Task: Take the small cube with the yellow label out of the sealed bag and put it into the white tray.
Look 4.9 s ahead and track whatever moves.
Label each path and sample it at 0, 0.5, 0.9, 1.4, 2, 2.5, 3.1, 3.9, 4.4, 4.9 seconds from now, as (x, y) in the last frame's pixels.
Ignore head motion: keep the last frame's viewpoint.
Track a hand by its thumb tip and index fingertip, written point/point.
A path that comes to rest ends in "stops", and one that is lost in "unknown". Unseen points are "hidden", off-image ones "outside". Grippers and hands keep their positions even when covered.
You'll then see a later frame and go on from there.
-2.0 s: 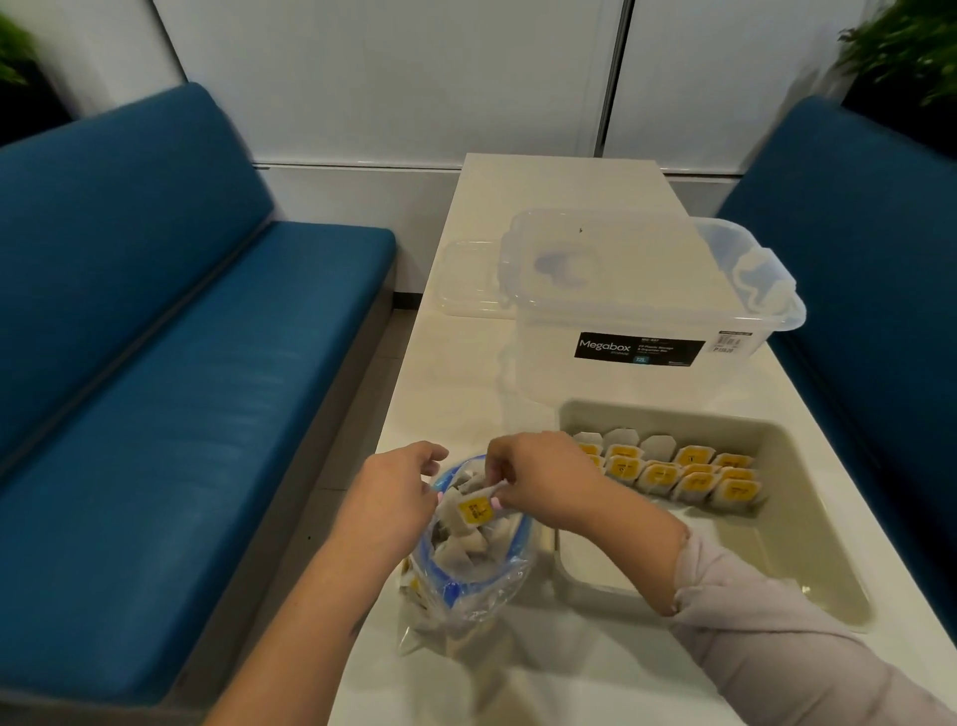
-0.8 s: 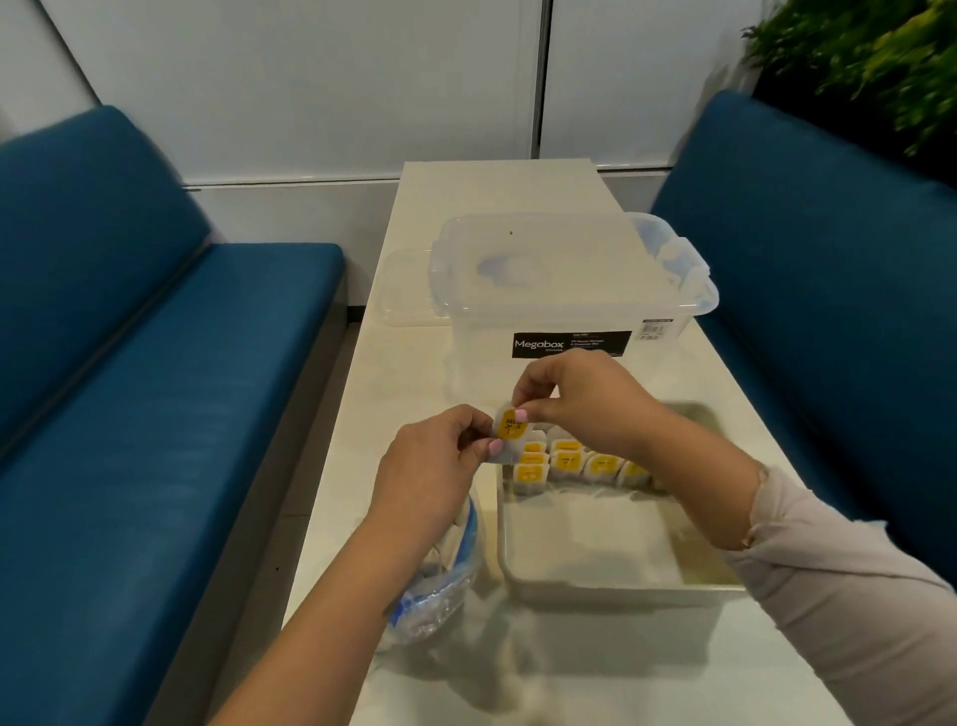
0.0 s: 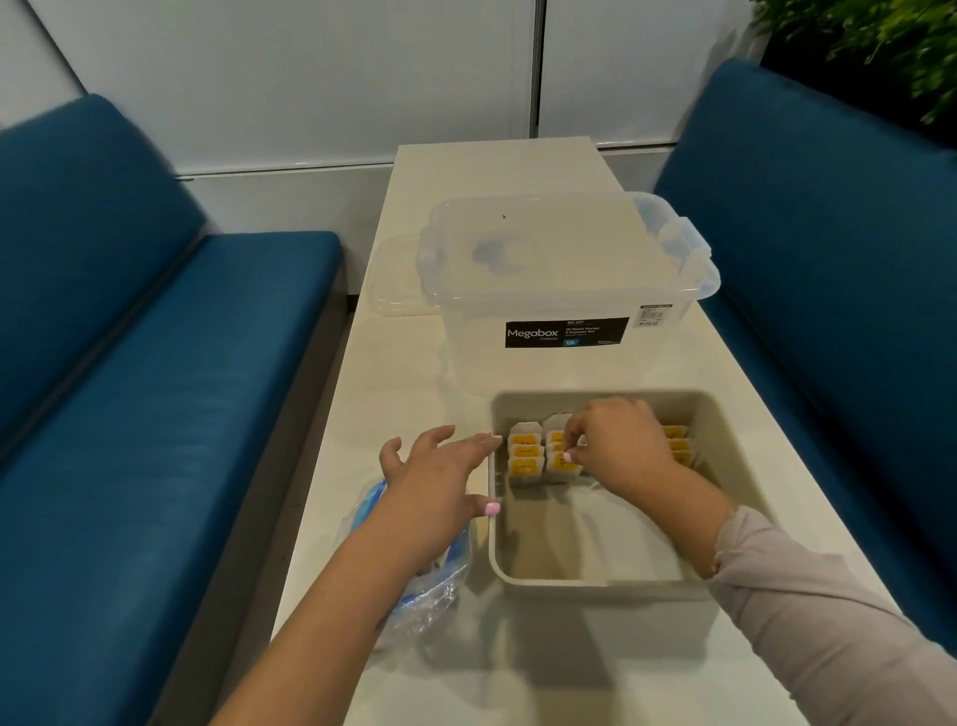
tea bag with yellow label: hidden hidden hidden hidden hidden (402, 511) (422, 434) (487, 426) (574, 408) (609, 434)
left hand: (498, 494)/(502, 425) (497, 495)/(502, 425) (473, 472)/(490, 415) (398, 504)/(380, 449) (357, 492)/(365, 453) (369, 490)/(370, 454) (409, 429)/(441, 432) (464, 412)/(462, 396) (550, 402)/(547, 391) (563, 446)/(559, 420)
right hand: (566, 439)/(565, 443) (566, 440)/(561, 444) (567, 441)/(560, 435) (464, 444)/(469, 436) (392, 510)/(401, 506) (408, 476)/(400, 473) (441, 427)/(433, 429) (485, 433)/(485, 437) (578, 414)/(584, 400) (623, 425)/(622, 416)

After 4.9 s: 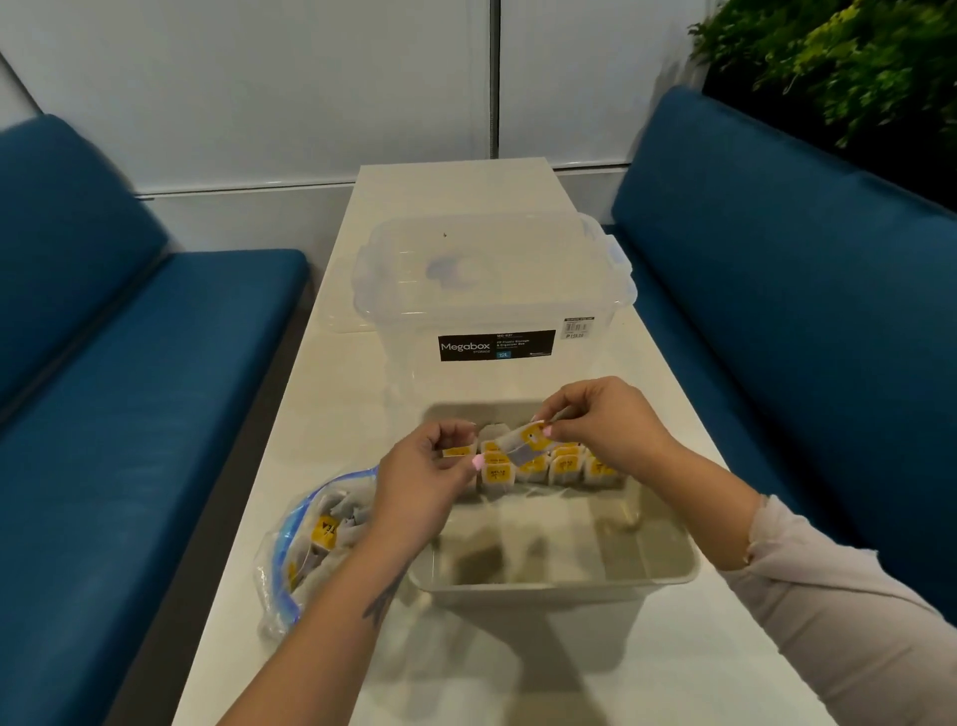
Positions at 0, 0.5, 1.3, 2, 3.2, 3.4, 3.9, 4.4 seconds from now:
tea bag with yellow label: (522, 442) (536, 476) stops
left hand: (482, 454)/(478, 429) (460, 471)/(464, 441) (468, 472)/(469, 440) (367, 454)/(378, 424) (279, 515)/(295, 480) stops
right hand: (541, 432)/(536, 424) (547, 441)/(527, 447) (535, 451)/(519, 445) (474, 427)/(471, 410) (305, 567)/(326, 553) (303, 572)/(319, 549) (299, 578)/(314, 542) (310, 549)/(321, 542)

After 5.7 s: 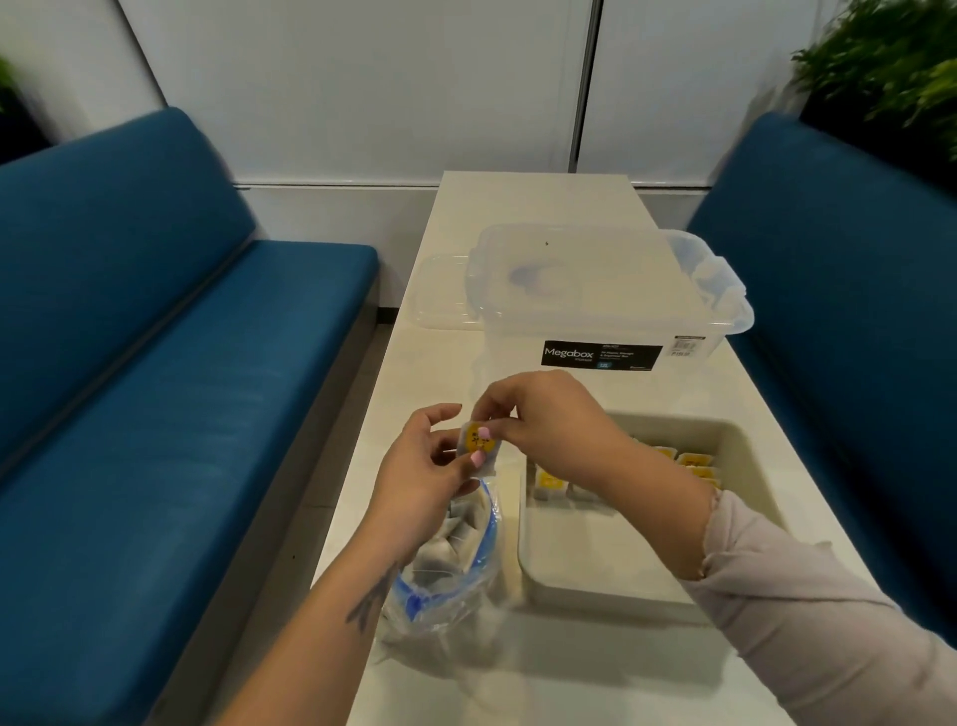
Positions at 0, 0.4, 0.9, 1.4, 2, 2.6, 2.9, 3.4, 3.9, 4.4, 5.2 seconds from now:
tea bag with yellow label: (478, 446) (532, 439) (659, 456) (675, 493) (660, 497) stops
tea bag with yellow label: hidden hidden hidden hidden hidden hidden hidden hidden hidden (434, 519) (457, 440)
left hand: (492, 448)/(465, 405) (540, 465)/(540, 428) (579, 486)/(580, 445) (572, 490)/(573, 450) (570, 491)/(572, 451) (562, 484)/(570, 445) (457, 464)/(471, 426) (398, 498)/(402, 461) (397, 499)/(404, 463) (404, 496)/(402, 462) (440, 442)/(450, 431)
right hand: (478, 421)/(467, 419) (534, 417)/(532, 415) (670, 434)/(662, 432) (692, 464)/(673, 469) (675, 473)/(665, 475) (674, 454)/(664, 455) (602, 432)/(603, 433) (449, 490)/(441, 491) (411, 558)/(415, 543) (431, 525)/(428, 504) (475, 415)/(455, 403)

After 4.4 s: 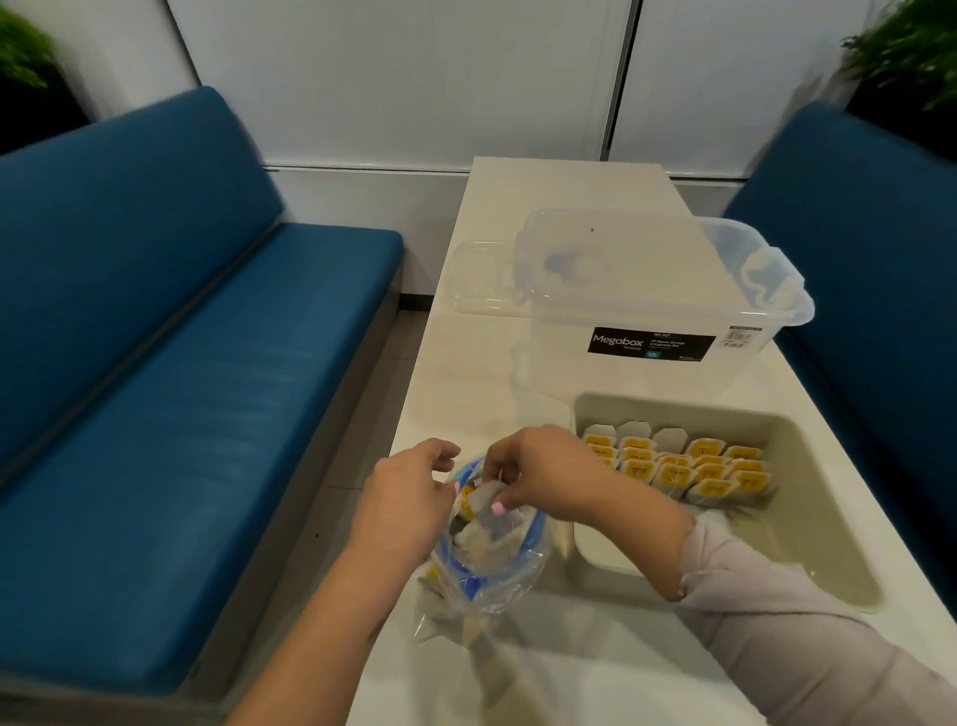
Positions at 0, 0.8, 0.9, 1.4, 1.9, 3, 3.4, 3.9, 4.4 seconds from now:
tea bag with yellow label: (487, 498) (518, 421) (524, 416) (618, 416) (775, 461) (752, 494) stops
left hand: (458, 475)/(454, 442) (502, 422)/(509, 412) (506, 418)/(510, 409) (608, 432)/(602, 411) (623, 456)/(623, 417) (628, 460)/(627, 422) (616, 452)/(626, 419) (505, 449)/(510, 408) (469, 476)/(466, 443)
right hand: (486, 504)/(482, 484) (536, 396)/(518, 383) (539, 383)/(525, 383) (623, 401)/(620, 394) (777, 441)/(777, 440) (753, 464)/(751, 469) (746, 454)/(737, 448) (626, 415)/(628, 408) (499, 471)/(488, 472)

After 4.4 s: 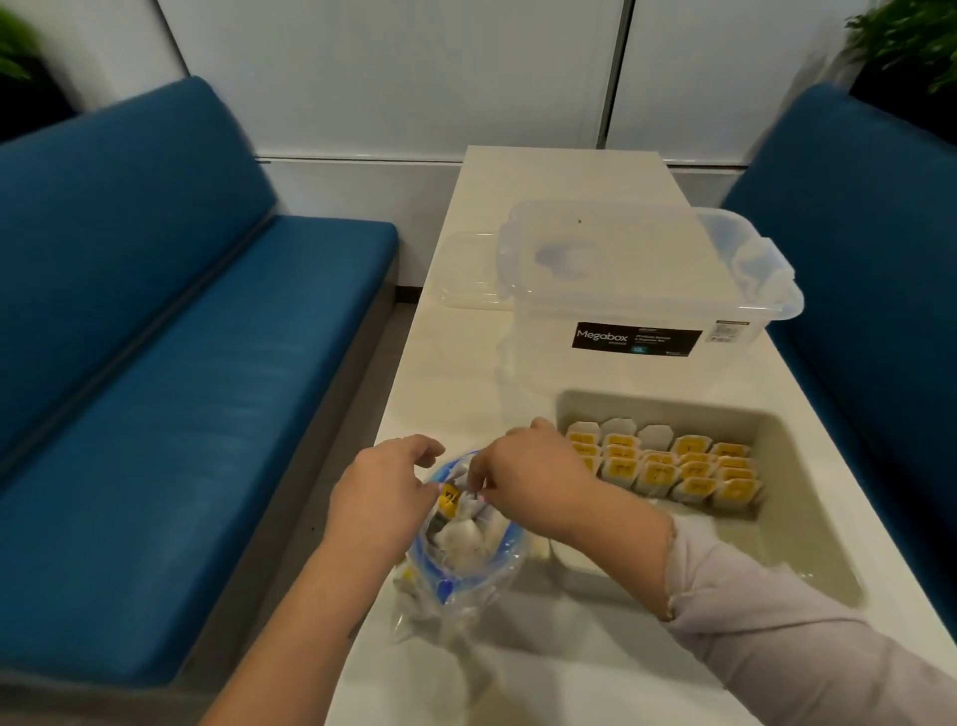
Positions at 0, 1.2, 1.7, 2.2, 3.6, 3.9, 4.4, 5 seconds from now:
tea bag with yellow label: hidden hidden (485, 445) (520, 416) (577, 475) stops
left hand: (445, 477)/(443, 443) (437, 468)/(441, 440) (476, 428)/(477, 424) (523, 440)/(512, 427) (564, 493)/(552, 440) (565, 495)/(553, 443) (483, 453)/(503, 422) (424, 476)/(433, 448)
right hand: (475, 471)/(466, 472) (478, 492)/(481, 494) (480, 418)/(461, 420) (526, 401)/(525, 390) (581, 445)/(568, 445) (581, 453)/(576, 447) (560, 437)/(575, 425) (471, 474)/(465, 479)

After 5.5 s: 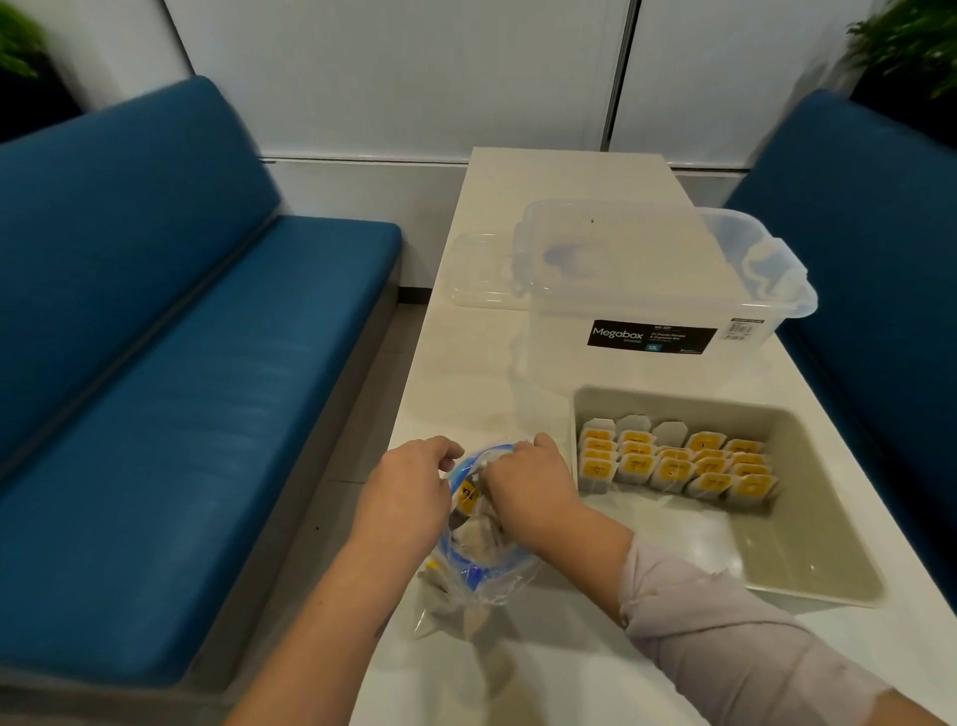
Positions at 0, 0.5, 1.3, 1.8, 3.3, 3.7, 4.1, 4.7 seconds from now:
tea bag with yellow label: hidden (499, 471) (529, 422) (593, 413) (655, 463) (641, 478) stops
left hand: (450, 472)/(458, 444) (476, 482)/(472, 433) (529, 420)/(524, 417) (575, 418)/(567, 401) (593, 466)/(601, 429) (590, 474)/(599, 438) (591, 474)/(600, 438) (549, 445)/(566, 416)
right hand: (484, 486)/(485, 479) (511, 447)/(497, 439) (528, 409)/(529, 402) (601, 420)/(610, 405) (672, 442)/(652, 445) (647, 447)/(622, 448) (640, 452)/(616, 446) (642, 443)/(627, 430)

